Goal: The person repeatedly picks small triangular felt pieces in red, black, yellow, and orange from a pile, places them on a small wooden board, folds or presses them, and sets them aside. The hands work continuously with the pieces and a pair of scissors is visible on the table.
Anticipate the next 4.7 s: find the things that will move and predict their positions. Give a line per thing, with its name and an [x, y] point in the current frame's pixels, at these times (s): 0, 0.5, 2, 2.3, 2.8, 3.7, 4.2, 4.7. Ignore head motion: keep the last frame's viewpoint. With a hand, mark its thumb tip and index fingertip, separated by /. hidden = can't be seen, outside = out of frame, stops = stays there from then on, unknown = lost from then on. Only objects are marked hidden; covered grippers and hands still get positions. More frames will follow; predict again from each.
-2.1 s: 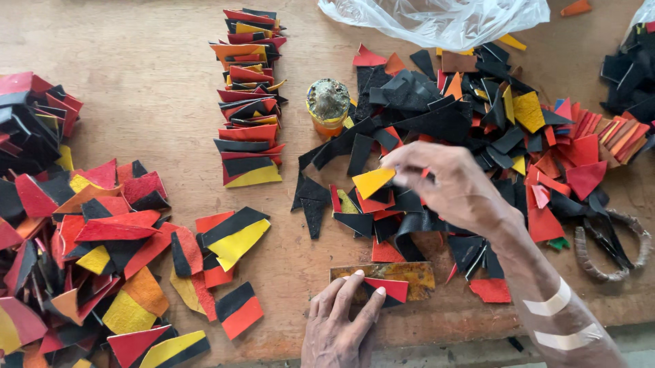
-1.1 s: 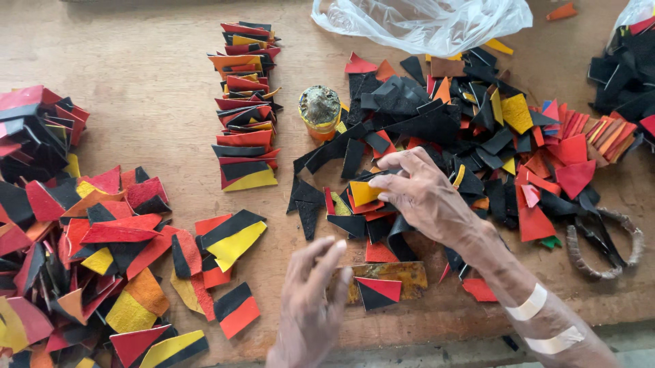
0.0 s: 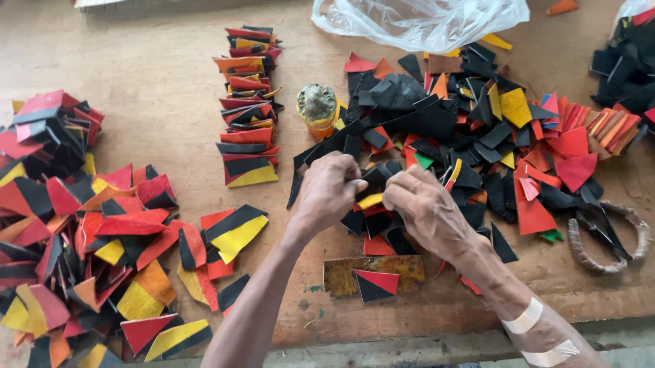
yellow tapered felt piece: [370, 200] [419, 158] [419, 158] [419, 158] [419, 158] [419, 158] [419, 158] hidden
black rectangular felt piece: [375, 180] [362, 185] [345, 180] [347, 186] stops
thin red and yellow felt strip: [453, 174] [453, 174] [453, 174] [445, 196] [481, 171] [481, 171] [481, 171] hidden
left hand: [363, 186]/[353, 181] [350, 188]/[342, 185] [337, 185]/[339, 168] [315, 194]/[316, 176] [294, 232]/[282, 211] [298, 203]/[284, 169] [319, 204]/[310, 179] [317, 205]/[308, 180]
right hand: [399, 204]/[394, 202] [382, 197]/[378, 162] [424, 148]/[427, 127] [465, 186]/[462, 170] [447, 262]/[444, 242] [391, 221]/[387, 189] [409, 218]/[411, 182] [412, 191]/[420, 161]

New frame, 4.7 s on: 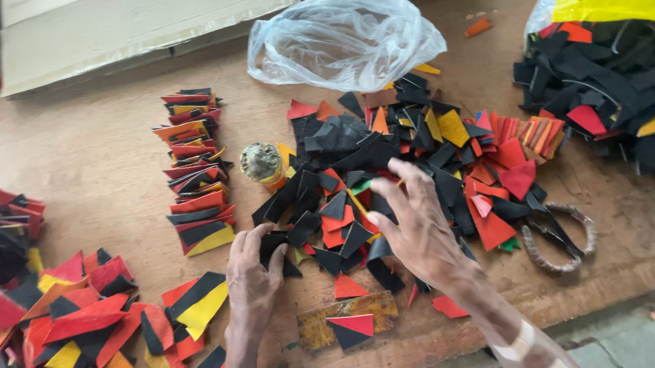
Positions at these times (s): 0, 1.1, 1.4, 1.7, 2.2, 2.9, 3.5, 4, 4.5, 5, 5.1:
orange felt piece: hidden [426, 215] [426, 215] [426, 209] [427, 201] [407, 216] [417, 201] [422, 199] hidden hidden hidden
black triangular felt piece: hidden hidden hidden hidden hidden hidden hidden hidden [397, 200] [418, 191] [415, 192]
small black felt scrap: [273, 248] [274, 249] [276, 251] [276, 251] [278, 244] [272, 245] [272, 244] [270, 249] [280, 253] [290, 258] [291, 256]
left hand: [283, 247]/[269, 225] [283, 249]/[272, 229] [283, 248]/[272, 227] [285, 251]/[274, 228] [282, 248]/[273, 226] [281, 241]/[269, 220] [284, 242]/[267, 230] [277, 238]/[265, 220] [314, 206]/[327, 166] [306, 258]/[301, 238] [305, 254]/[293, 239]
right hand: [371, 219]/[373, 189] [439, 184]/[426, 176] [441, 185]/[437, 165] [411, 219]/[414, 200] [431, 184]/[429, 181] [434, 199]/[428, 190] [419, 205]/[425, 191] [362, 229]/[370, 209] [401, 204]/[403, 192] [427, 197]/[431, 184] [426, 198]/[428, 185]

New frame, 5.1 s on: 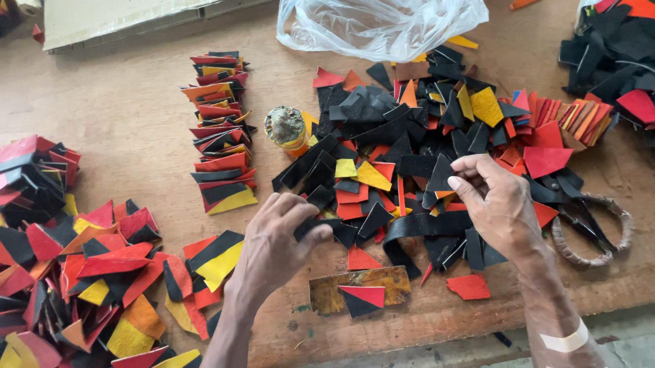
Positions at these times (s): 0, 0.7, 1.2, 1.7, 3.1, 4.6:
black triangular felt piece: [440, 174] [439, 177] [372, 202] [380, 190] hidden hidden
small black felt scrap: [309, 227] [290, 179] [334, 226] [325, 227] hidden hidden
left hand: [323, 226]/[313, 210] [303, 179]/[295, 167] [352, 226]/[349, 213] [319, 214]/[317, 186] [330, 231]/[334, 209] [368, 333]/[368, 304]
right hand: [452, 181]/[455, 167] [449, 182]/[452, 166] [376, 201]/[371, 192] [400, 187]/[387, 171] [381, 205]/[395, 195] [410, 233]/[403, 221]

